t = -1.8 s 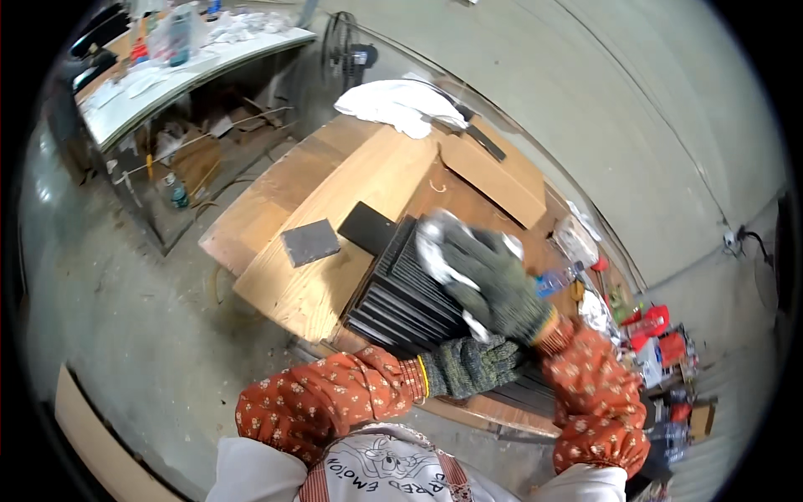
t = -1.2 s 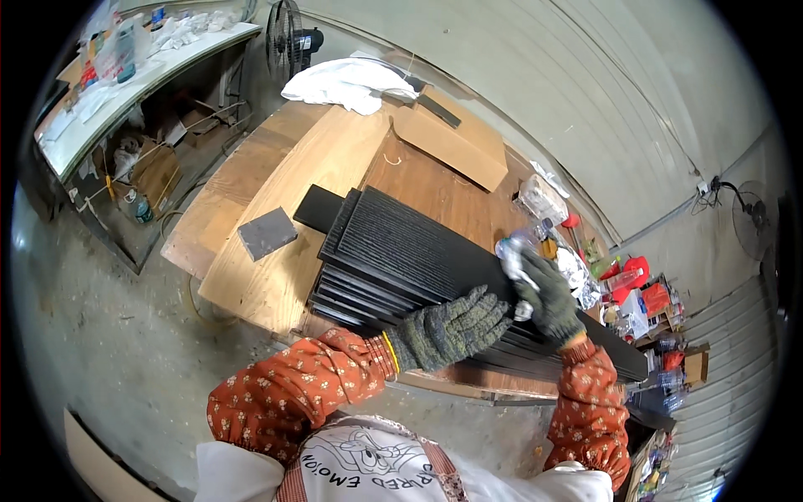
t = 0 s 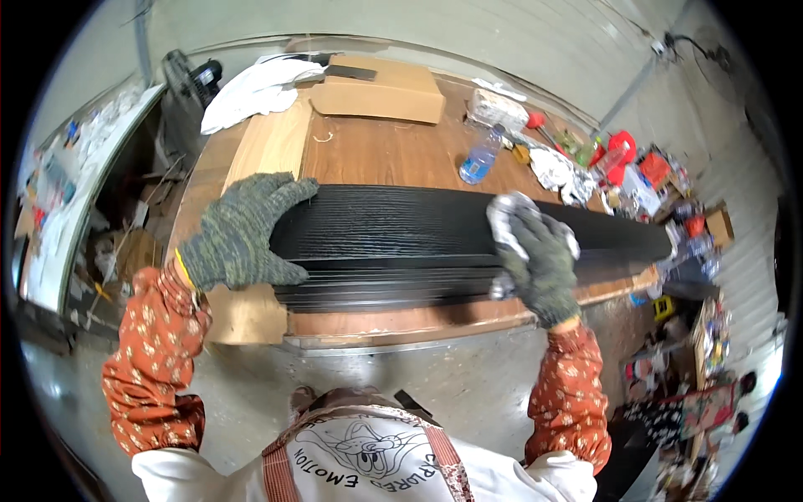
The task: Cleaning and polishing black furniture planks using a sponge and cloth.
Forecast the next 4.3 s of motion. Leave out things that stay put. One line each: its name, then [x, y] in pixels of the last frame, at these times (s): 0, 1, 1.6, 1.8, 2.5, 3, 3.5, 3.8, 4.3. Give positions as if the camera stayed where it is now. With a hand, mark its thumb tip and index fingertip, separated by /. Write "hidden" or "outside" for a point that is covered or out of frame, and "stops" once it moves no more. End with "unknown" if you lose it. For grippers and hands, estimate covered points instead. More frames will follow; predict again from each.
white wiping cloth: [512, 231] [524, 210] [524, 199] [510, 195] [426, 197] [410, 226] [281, 233] [351, 222] [302, 217]
long black plank: [464, 226] [452, 236] [454, 229] [445, 226] [423, 230] [453, 239] [403, 243] [386, 243] [353, 235]
left hand: [295, 276]/[305, 187] [277, 279]/[282, 195] [273, 277]/[277, 191] [267, 278]/[272, 194] [279, 274]/[286, 186] [273, 277]/[279, 192] [281, 281]/[287, 185] [281, 283]/[284, 179] [285, 283]/[284, 174]
right hand: [499, 252]/[506, 219] [500, 206]/[509, 189] [493, 201]/[499, 191] [488, 199]/[494, 190] [441, 251]/[437, 181] [407, 264]/[401, 222] [294, 287]/[272, 240] [347, 261]/[347, 210] [300, 246]/[294, 186]

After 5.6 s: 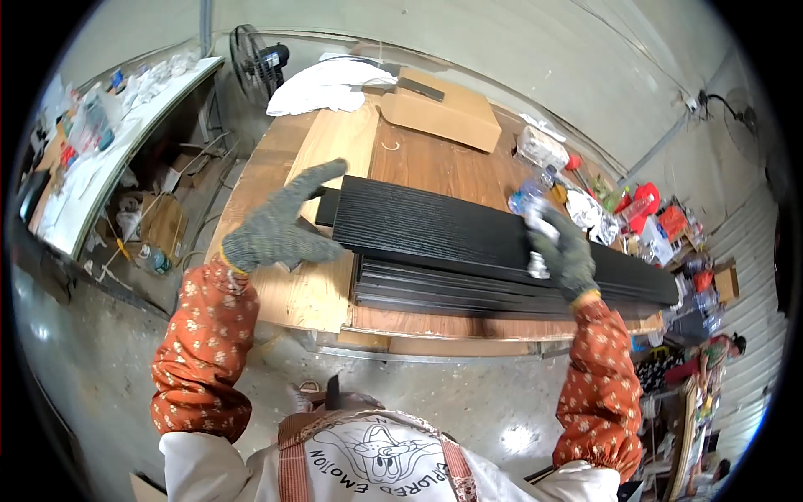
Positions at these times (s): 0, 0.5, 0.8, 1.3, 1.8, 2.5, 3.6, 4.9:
white wiping cloth: [540, 231] [275, 230] [265, 248] [448, 185] [451, 187] [450, 188] [339, 192] [611, 262]
gray sanding block: [301, 238] [303, 237] [304, 236] [305, 235] [315, 236] [302, 171] [273, 256] hidden
long black plank: [512, 242] [504, 241] [504, 241] [514, 243] [519, 246] [517, 237] [488, 234] [564, 263]
left hand: [338, 250]/[336, 165] [238, 212]/[239, 191] [237, 260]/[214, 214] [312, 249]/[306, 225] [333, 267]/[305, 219] [317, 205]/[311, 156] [414, 341]/[412, 330] [469, 232]/[473, 199]
right hand: [527, 236]/[536, 213] [289, 270]/[269, 237] [258, 270]/[254, 225] [437, 178]/[460, 172] [440, 181]/[459, 176] [444, 186]/[465, 180] [303, 266]/[291, 240] [603, 270]/[614, 248]

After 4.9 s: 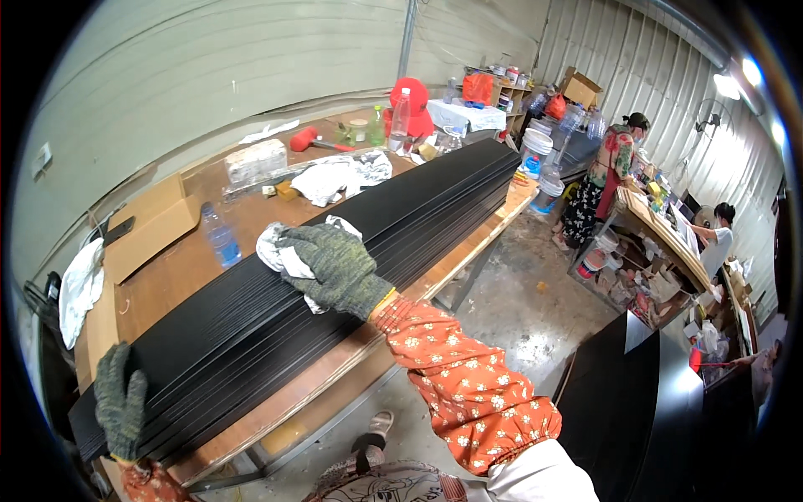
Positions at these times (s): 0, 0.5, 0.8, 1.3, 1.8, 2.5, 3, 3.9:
white wiping cloth: [294, 255] [451, 174] [490, 161] [497, 126] [472, 167] [425, 176] [426, 180] [445, 179]
yellow sponge stained black: [428, 152] [428, 152] [428, 152] [428, 152] [428, 152] [416, 165] [437, 136] [535, 163]
long black plank: [282, 286] [363, 227] [409, 196] [473, 156] [465, 162] [445, 180] [449, 179] [465, 169]
right hand: [287, 276]/[284, 235] [447, 183]/[449, 164] [486, 166]/[489, 152] [499, 130]/[488, 117] [479, 154]/[471, 148] [416, 164]/[406, 157] [442, 142]/[431, 124] [536, 167]/[540, 153]

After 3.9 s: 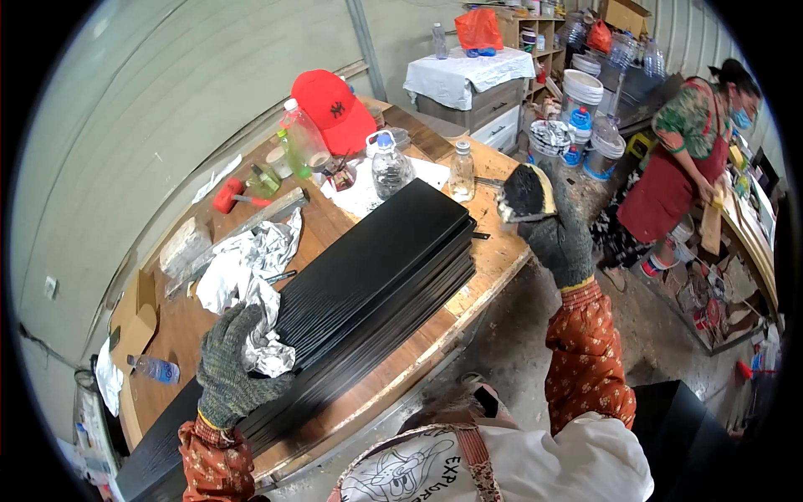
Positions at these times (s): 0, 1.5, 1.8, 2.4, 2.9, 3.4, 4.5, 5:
white wiping cloth: [265, 339] [228, 319] [229, 314] [234, 310] [191, 386] outside outside outside
yellow sponge stained black: [527, 195] [479, 192] [503, 207] [501, 206] [491, 183] [438, 215] [207, 418] [177, 438]
long black plank: [282, 324] [275, 332] [277, 328] [282, 338] [249, 362] [228, 357] stops
left hand: [285, 380]/[249, 314] [240, 348]/[223, 330] [241, 342]/[222, 327] [243, 339]/[223, 323] [215, 403]/[191, 400] outside outside outside
right hand: [524, 212]/[539, 168] [490, 216]/[464, 164] [514, 233]/[491, 186] [512, 226]/[495, 192] [510, 187]/[487, 178] [467, 197]/[442, 228] [212, 394]/[205, 435] [179, 419]/[173, 450]

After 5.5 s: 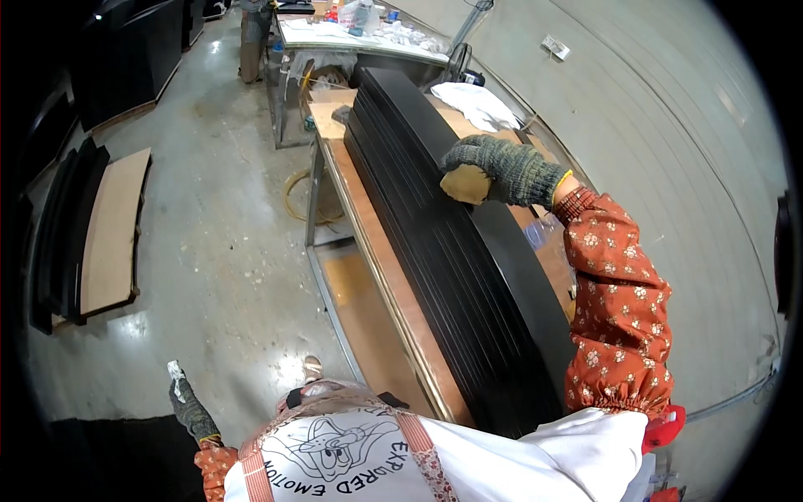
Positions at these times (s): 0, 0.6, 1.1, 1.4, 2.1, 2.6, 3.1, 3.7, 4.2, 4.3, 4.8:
white wiping cloth: [176, 374] [177, 363] [180, 272] [248, 242] [468, 251] [466, 235] [463, 200] [471, 229] [446, 263] [448, 257] [454, 252]
yellow sponge stained black: [465, 183] [499, 172] [539, 183] [547, 191] [528, 187] [581, 225] [571, 198] [578, 183] [515, 180] [536, 182] [540, 183]
left hand: [179, 380]/[176, 378] [177, 371]/[175, 366] [180, 279]/[182, 276] [246, 254]/[246, 247] [466, 311]/[518, 281] [477, 291]/[525, 281] [496, 252]/[542, 235] [476, 272]/[522, 270] [458, 312]/[476, 317] [459, 304]/[482, 307] [442, 295]/[483, 290]
right hand: [481, 190]/[443, 161] [516, 182]/[481, 146] [547, 204]/[532, 152] [550, 218]/[542, 154] [524, 206]/[541, 155] [596, 217]/[595, 216] [583, 190]/[584, 190] [566, 192]/[597, 172] [511, 217]/[539, 150] [521, 217]/[554, 153] [541, 212]/[565, 159]

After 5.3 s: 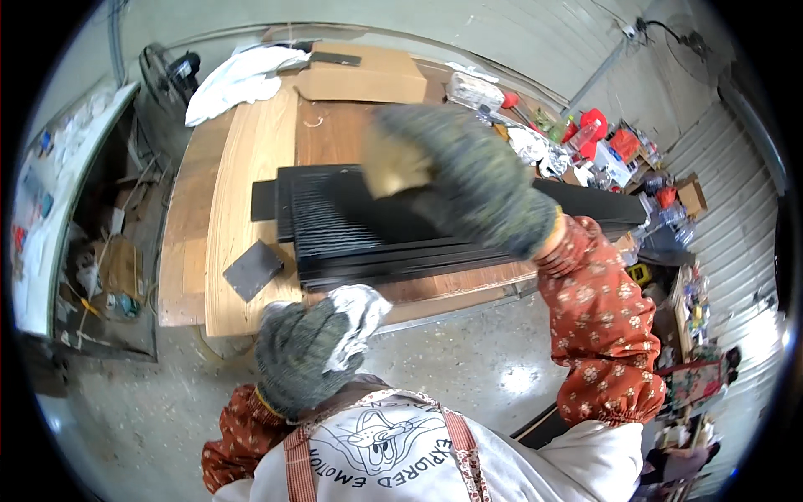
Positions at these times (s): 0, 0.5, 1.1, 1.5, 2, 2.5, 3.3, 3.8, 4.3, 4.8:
white wiping cloth: [349, 320] [404, 193] [508, 215] [369, 207] [325, 181] [567, 209] [571, 211] [492, 208] [470, 222] [566, 214]
yellow sponge stained black: [395, 161] [605, 223] [615, 319] [602, 290] [620, 187] [592, 170] [592, 170] [593, 168] [595, 170] [598, 173]
long black plank: [483, 207] [483, 207] [483, 207] [518, 200] [544, 204] [468, 184] [461, 180] [462, 188] [458, 192] [506, 194]
left hand: [349, 346]/[345, 309] [391, 227]/[390, 185] [507, 237]/[512, 209] [362, 235]/[358, 204] [325, 205]/[308, 181] [571, 215]/[565, 204] [576, 223]/[582, 205] [499, 224]/[497, 207] [482, 227]/[487, 204] [566, 237]/[574, 213]
right hand: [417, 191]/[396, 112] [602, 236]/[626, 214] [613, 329]/[630, 316] [599, 299]/[617, 282] [621, 191]/[622, 181] [600, 176]/[592, 167] [598, 178]/[593, 167] [600, 175]/[595, 164] [605, 179]/[597, 171] [607, 177]/[599, 168]

